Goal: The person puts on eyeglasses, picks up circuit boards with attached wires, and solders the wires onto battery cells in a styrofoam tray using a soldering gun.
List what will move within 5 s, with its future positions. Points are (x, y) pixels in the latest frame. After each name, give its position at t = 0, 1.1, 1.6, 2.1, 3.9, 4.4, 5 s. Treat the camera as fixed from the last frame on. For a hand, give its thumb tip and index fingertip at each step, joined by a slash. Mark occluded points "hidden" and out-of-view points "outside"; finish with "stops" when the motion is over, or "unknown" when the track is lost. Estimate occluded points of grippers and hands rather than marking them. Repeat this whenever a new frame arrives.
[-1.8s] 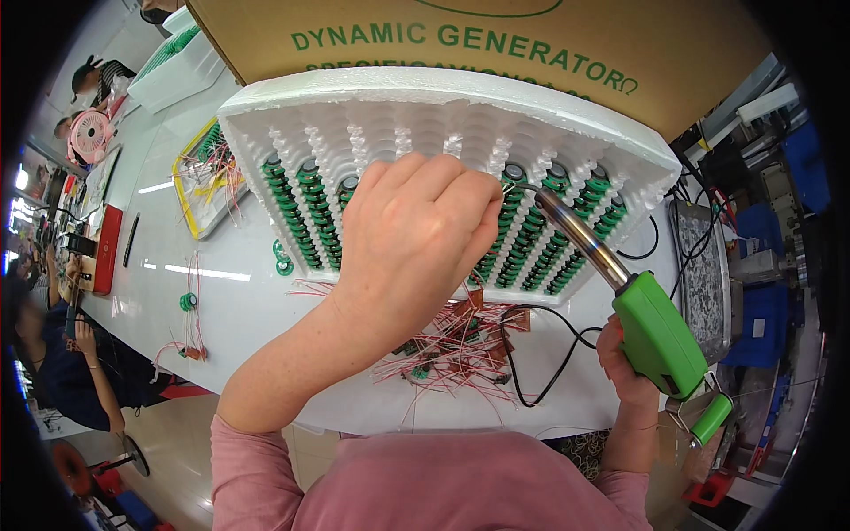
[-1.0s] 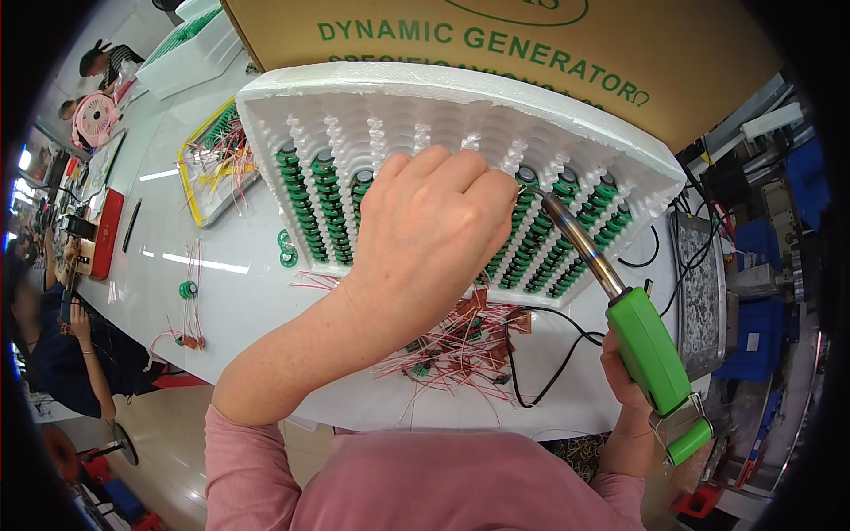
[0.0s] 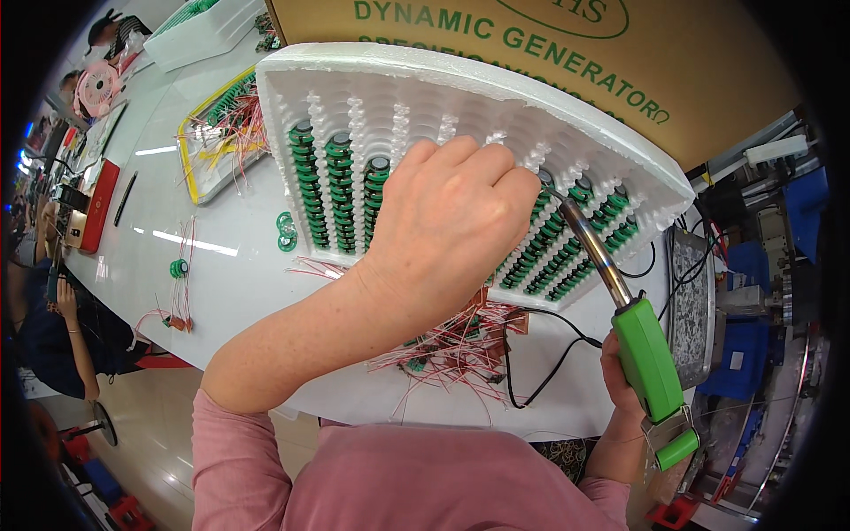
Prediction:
green soldering gun: (644, 349) (641, 351) (643, 349) (650, 355) (661, 363) stops
right hand: (588, 359)/(613, 329) (584, 356)/(608, 328) (585, 357)/(605, 329) (588, 362)/(608, 336) (599, 364)/(607, 355) stops

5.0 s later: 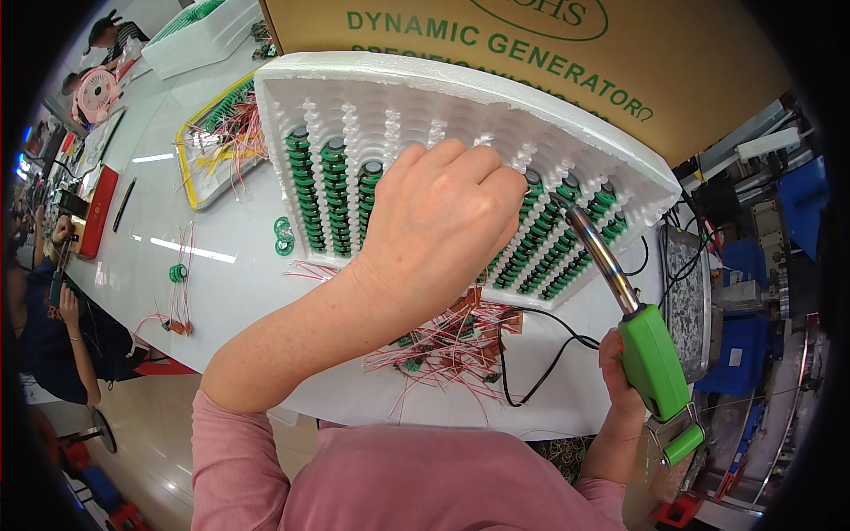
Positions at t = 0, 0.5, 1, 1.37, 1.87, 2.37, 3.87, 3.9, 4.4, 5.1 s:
green soldering gun: (652, 354) (661, 360) (667, 367) (670, 372) (665, 380) (679, 454) (721, 444) (721, 442) (671, 453) (658, 493)
small circuit board with red and white wires: hidden (508, 242) (561, 228) (568, 231) (541, 250) (220, 378) (575, 449) (567, 451) hidden hidden
round green cell: (531, 179) (531, 179) (531, 179) (531, 179) (531, 179) (385, 286) (540, 364) (535, 367) (485, 337) (485, 337)
small circuit board with red and white wires: hidden hidden hidden hidden hidden hidden hidden hidden (456, 382) (499, 381)
left hand: (497, 199)/(498, 195) (520, 210)/(507, 205) (568, 226)/(566, 213) (581, 223)/(581, 216) (562, 241)/(561, 232) (238, 389)/(245, 378) (585, 437)/(599, 428) (579, 436)/(591, 427) (444, 365)/(444, 360) (480, 385)/(477, 374)
right hand: (587, 357)/(598, 341) (598, 364)/(612, 346) (614, 376)/(629, 356) (619, 380)/(634, 359) (644, 372)/(642, 360) (627, 456)/(637, 425) (698, 471)/(698, 435) (698, 468)/(697, 434) (638, 470)/(639, 426) (612, 495)/(613, 476)

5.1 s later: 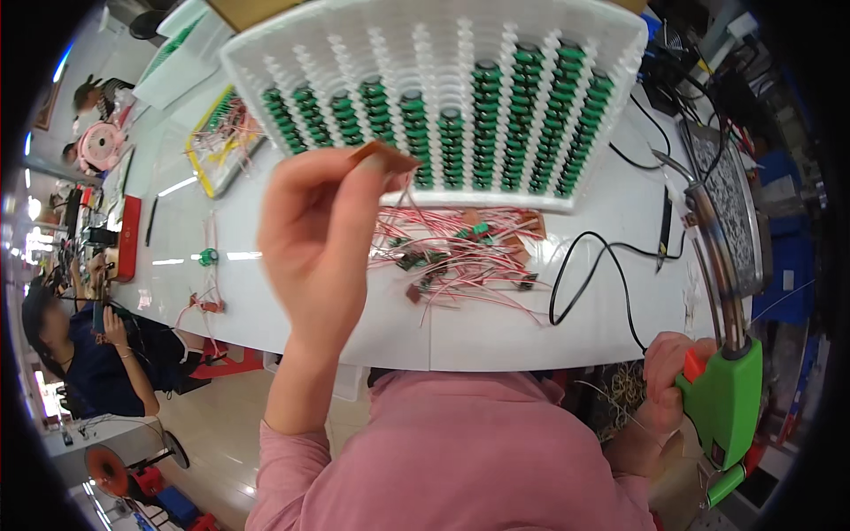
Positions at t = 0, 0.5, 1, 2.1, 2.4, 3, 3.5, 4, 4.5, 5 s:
green soldering gun: (725, 392) (787, 433) (792, 422) (749, 280) (734, 282) (743, 343) (769, 228) (708, 163) (699, 158) (694, 160)
small circuit board with red and white wires: (385, 158) (497, 218) (636, 283) (649, 268) (640, 274) (507, 171) (486, 67) (509, 53) (498, 58) (497, 62)
left hand: (367, 170)/(358, 155) (456, 216)/(468, 219) (604, 310)/(615, 272) (614, 287)/(613, 263) (615, 281)/(617, 258) (503, 181)/(502, 168) (502, 25)/(512, 37) (507, 7)/(522, 22) (510, 13)/(523, 24) (506, 16)/(523, 31)
right hand: (660, 397)/(659, 371) (728, 452)/(765, 359) (736, 425)/(785, 344) (660, 278)/(695, 243) (646, 291)/(681, 249) (688, 320)/(698, 303) (707, 184)/(718, 176) (661, 161)/(674, 132) (651, 158)/(658, 129) (654, 141)/(651, 139)

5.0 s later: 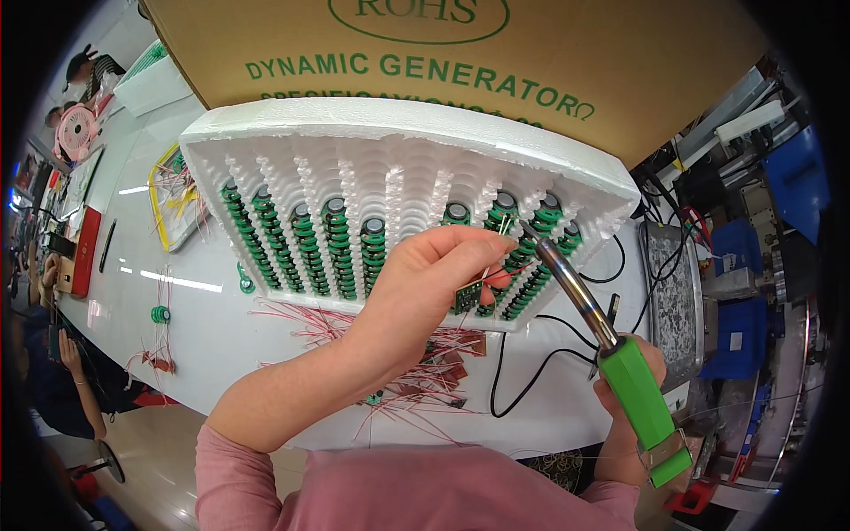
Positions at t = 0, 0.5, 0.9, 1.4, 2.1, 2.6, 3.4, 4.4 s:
green soldering gun: (634, 385) (624, 382) (620, 381) (618, 384) (591, 397) (596, 396) (596, 395) (642, 408)
small circuit board with red and white wires: (469, 293) (466, 301) (458, 308) (451, 314) (443, 318) (443, 320) (444, 320) (451, 320)
left hand: (496, 245)/(510, 251) (493, 246)/(507, 255) (482, 254)/(495, 262) (475, 260)/(488, 265) (461, 267)/(477, 274) (456, 272)/(475, 278) (458, 272)/(476, 274) (472, 271)/(487, 278)
right hand: (603, 364)/(602, 350) (596, 357)/(597, 356) (594, 359)/(596, 363) (568, 374)/(581, 353) (560, 374)/(571, 361) (563, 368)/(570, 371) (568, 362)/(574, 379) (585, 383)/(590, 369)

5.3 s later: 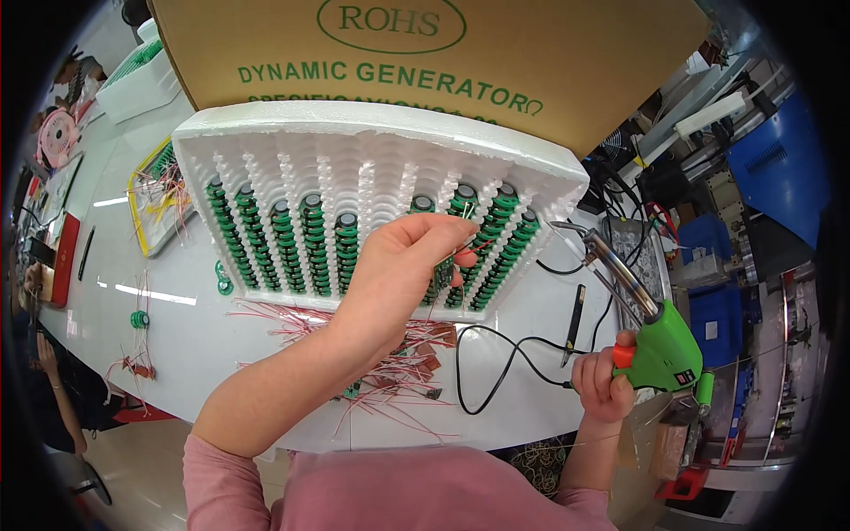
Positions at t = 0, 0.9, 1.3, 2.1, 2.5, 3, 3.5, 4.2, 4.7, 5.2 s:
green soldering gun: (664, 345) (639, 332) (634, 336) (586, 346) (582, 349) (575, 351) (589, 344) (599, 334) (587, 345) (579, 345)
small circuit board with red and white wires: (444, 275) (425, 279) (444, 259) (442, 275) (437, 282) (430, 286) (423, 289) (430, 288) (426, 290) hidden
left hand: (468, 223)/(475, 231) (437, 223)/(445, 231) (441, 225)/(443, 222) (425, 224)/(441, 226) (416, 232)/(432, 235) (406, 234)/(422, 238) (396, 237)/(416, 236) (402, 238)/(420, 240) (402, 240)/(416, 246) unknown
right hand: (619, 384)/(613, 330) (593, 369)/(584, 318) (585, 362)/(581, 316) (531, 355)/(546, 320) (522, 352)/(533, 319) (522, 350)/(532, 321) (533, 341)/(542, 325) (559, 333)/(562, 332) (560, 327)/(553, 331) (528, 350)/(538, 333)

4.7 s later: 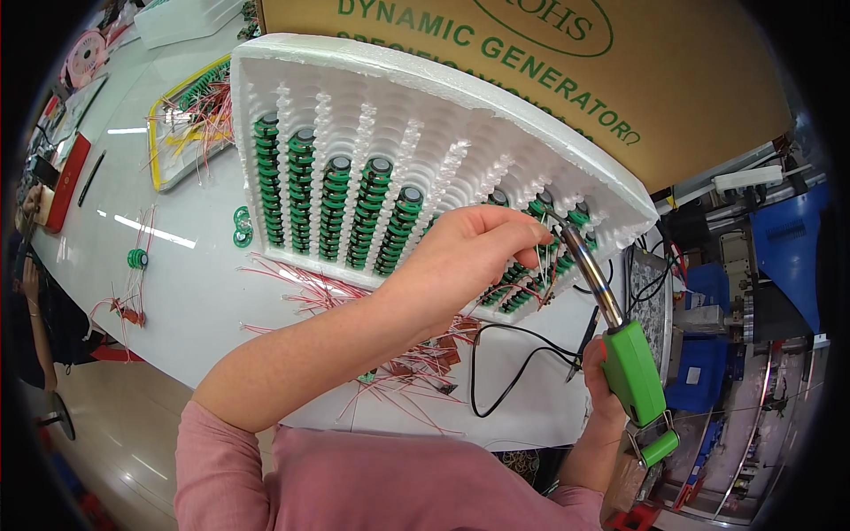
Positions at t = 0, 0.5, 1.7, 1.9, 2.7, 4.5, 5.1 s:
green soldering gun: (634, 366) (631, 365) (638, 381) (659, 397) (709, 408) (707, 435) (688, 436)
small circuit board with red and white wires: (543, 289) hidden (543, 293) (540, 291) (574, 280) (574, 280) (590, 289)
right hand: (613, 346)/(606, 349) (587, 362)/(595, 347) (589, 355)/(597, 354) (607, 366)/(611, 377) (680, 430)/(679, 388) (671, 454)/(674, 407) (666, 458)/(661, 426)

